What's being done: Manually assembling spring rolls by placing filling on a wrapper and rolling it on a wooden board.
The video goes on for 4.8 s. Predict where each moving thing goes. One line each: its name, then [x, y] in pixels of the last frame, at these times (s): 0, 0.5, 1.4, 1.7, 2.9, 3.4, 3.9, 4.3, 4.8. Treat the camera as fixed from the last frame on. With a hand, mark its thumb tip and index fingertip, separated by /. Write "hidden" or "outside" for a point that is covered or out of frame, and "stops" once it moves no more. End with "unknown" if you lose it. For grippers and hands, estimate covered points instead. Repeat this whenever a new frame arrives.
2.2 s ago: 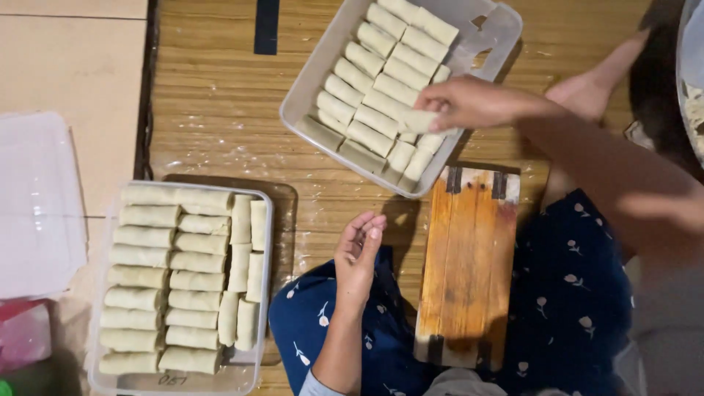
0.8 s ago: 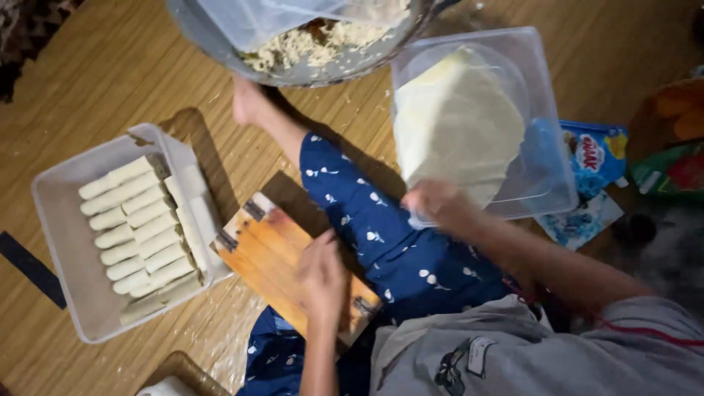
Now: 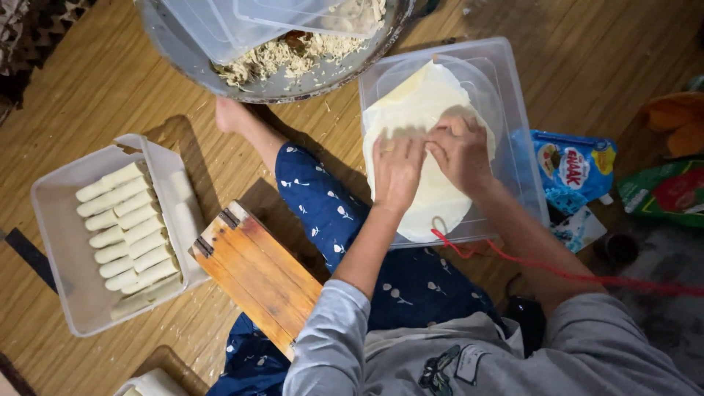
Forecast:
spring roll wrapper: [429, 152] [433, 149] [429, 167] [424, 191] [390, 229] [314, 298] [235, 354] [228, 307] [219, 264]
left hand: [428, 147]/[424, 135] [421, 148]/[427, 137] [431, 161]/[424, 153] [419, 174]/[420, 174] [378, 246]/[387, 233] [299, 282]/[300, 298] [227, 363]/[230, 356] [217, 335]/[207, 326] [203, 280]/[199, 270]
right hand: [423, 145]/[426, 140] [428, 142]/[428, 135] [427, 169]/[436, 162] [432, 174]/[430, 133] [424, 254]/[420, 245] [324, 256]/[352, 260] [269, 323]/[250, 307] [253, 288]/[242, 288] [236, 242]/[219, 242]

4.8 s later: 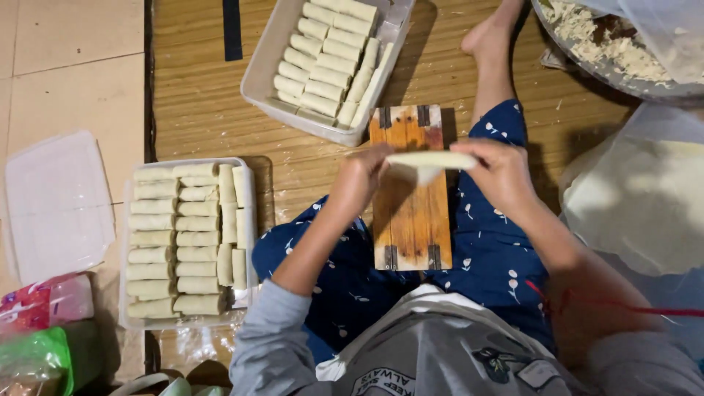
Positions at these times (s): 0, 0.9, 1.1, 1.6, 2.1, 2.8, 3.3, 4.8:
spring roll wrapper: [429, 164] [408, 154] [408, 156] [408, 159] stops
left hand: [391, 161]/[396, 150] [436, 203]/[407, 162] [402, 185]/[402, 170] [387, 194]/[393, 185] [392, 205]/[390, 194] [400, 222]/[378, 189] [382, 203]/[365, 186] [381, 209]/[368, 193]
right hand: [462, 160]/[453, 148] [431, 191]/[420, 178] [433, 186]/[423, 176] [444, 186]/[431, 182] [433, 199]/[429, 194] [659, 29]/[659, 58] [609, 39]/[605, 48] [632, 62]/[616, 58]

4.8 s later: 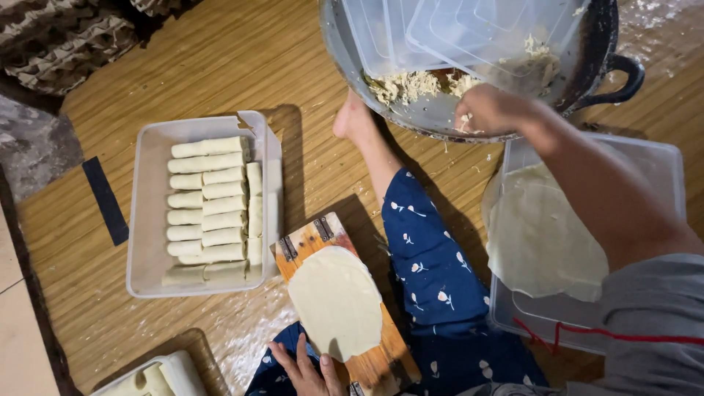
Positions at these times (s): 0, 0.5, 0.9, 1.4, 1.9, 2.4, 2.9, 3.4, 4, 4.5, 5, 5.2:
handful of shredded filling: [464, 121] [443, 126] [422, 131] [338, 306] [335, 306] [331, 318] [327, 314] [327, 319] [335, 317] [329, 317] [333, 316] [328, 319]
left hand: [323, 356]/[304, 340] [323, 356]/[304, 339] [320, 353]/[296, 335] [312, 347]/[295, 338] [333, 322]/[328, 319] [322, 327]/[322, 325] [335, 328]/[331, 327] [327, 331]/[316, 320] [333, 328]/[334, 330] stops
right hand: [471, 127]/[459, 126] [480, 102]/[479, 123] [432, 134]/[418, 130] [341, 316]/[323, 300] [345, 303]/[341, 306] [343, 310]/[341, 313] [340, 312]/[336, 312] [339, 314]/[336, 316] [341, 306]/[343, 309] [338, 318]/[335, 324] [342, 307]/[341, 311] [336, 320]/[330, 324]

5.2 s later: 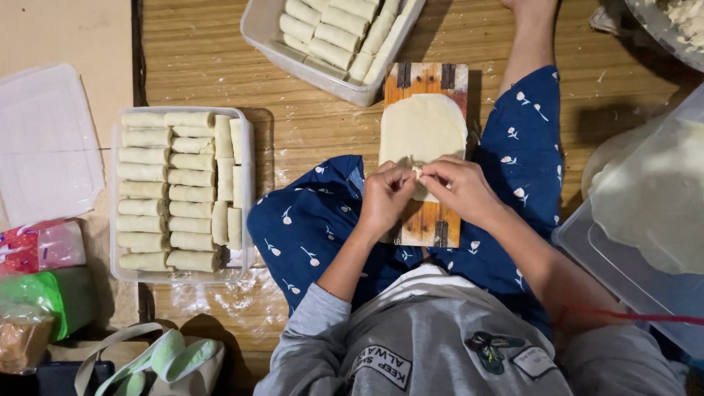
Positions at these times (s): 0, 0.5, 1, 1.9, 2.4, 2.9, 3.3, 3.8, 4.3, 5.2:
spring roll wrapper: [422, 145] [422, 145] [422, 145] [422, 145] [422, 145] [422, 145] [425, 141] [428, 139] [428, 132] [425, 131]
left hand: [414, 182]/[417, 182] [409, 184]/[407, 181] [407, 175]/[411, 164] [419, 188]/[420, 161] [421, 191]/[415, 157] [410, 182]/[401, 175] [412, 195]/[412, 196] [423, 189]/[420, 185] [411, 174]/[409, 173] [441, 192]/[438, 159]
right hand: [428, 176]/[421, 175] [436, 166]/[442, 176] [430, 167]/[429, 164] [431, 184]/[426, 161] [443, 180]/[440, 167] [423, 175]/[423, 175] [449, 164]/[446, 164] [439, 186]/[439, 191] [441, 170]/[442, 165] [436, 162]/[438, 154]

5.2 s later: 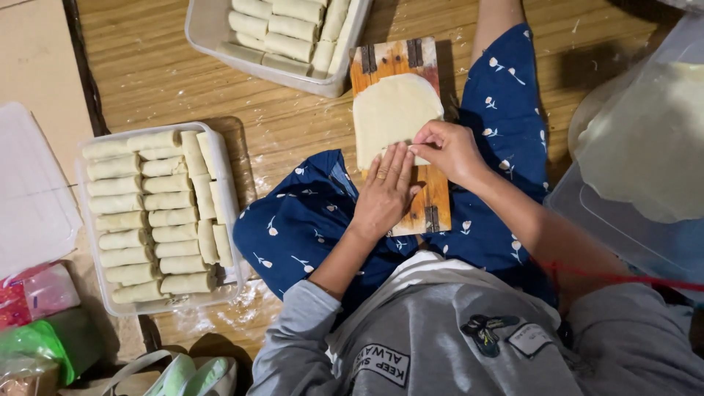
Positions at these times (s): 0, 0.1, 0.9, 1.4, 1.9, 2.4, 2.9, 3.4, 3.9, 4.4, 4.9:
spring roll wrapper: [397, 122] [397, 123] [389, 119] [380, 128] [381, 134] [384, 133] [382, 126] [395, 130] stops
left hand: [420, 184]/[412, 150] [422, 187]/[411, 151] [415, 172]/[420, 149] [397, 180]/[405, 145] [406, 174]/[405, 147] [413, 179]/[387, 143] [360, 164]/[354, 167] [396, 162]/[391, 157] [397, 165]/[390, 157] [407, 168]/[391, 149] [407, 169]/[391, 153]
right hand: [413, 153]/[413, 144] [415, 152]/[418, 143] [426, 198]/[436, 172] [407, 212]/[431, 169] [410, 216]/[430, 166] [446, 175]/[455, 131] [373, 167]/[376, 169] [371, 124]/[382, 103] [383, 119]/[385, 96] [385, 123]/[385, 120] [423, 137]/[421, 130]

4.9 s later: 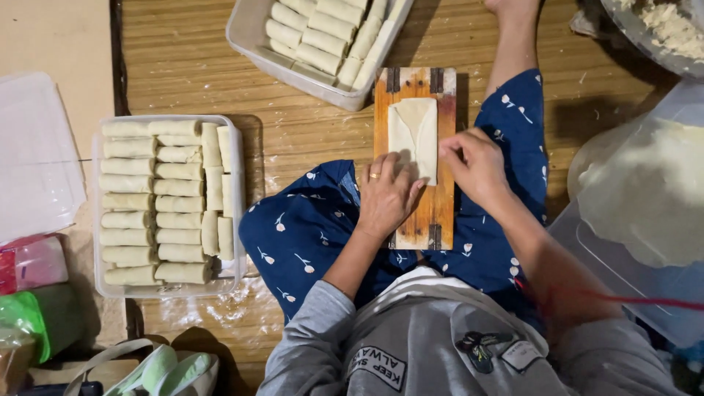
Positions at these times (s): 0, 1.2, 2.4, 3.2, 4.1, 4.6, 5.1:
spring roll wrapper: [412, 142] [421, 126] [429, 110] [433, 87] [420, 185] [418, 191] [419, 184]
left hand: [425, 182]/[411, 165] [413, 144]/[421, 129] [415, 120]/[409, 115] [408, 86]/[422, 61] [403, 178]/[402, 168] [413, 212]/[408, 154] [410, 200]/[411, 172]
right hand: [442, 153]/[442, 147] [438, 147]/[434, 137] [444, 126]/[452, 115] [457, 91]/[437, 74] [434, 185]/[443, 175] [423, 209]/[428, 169] [421, 197]/[421, 173]

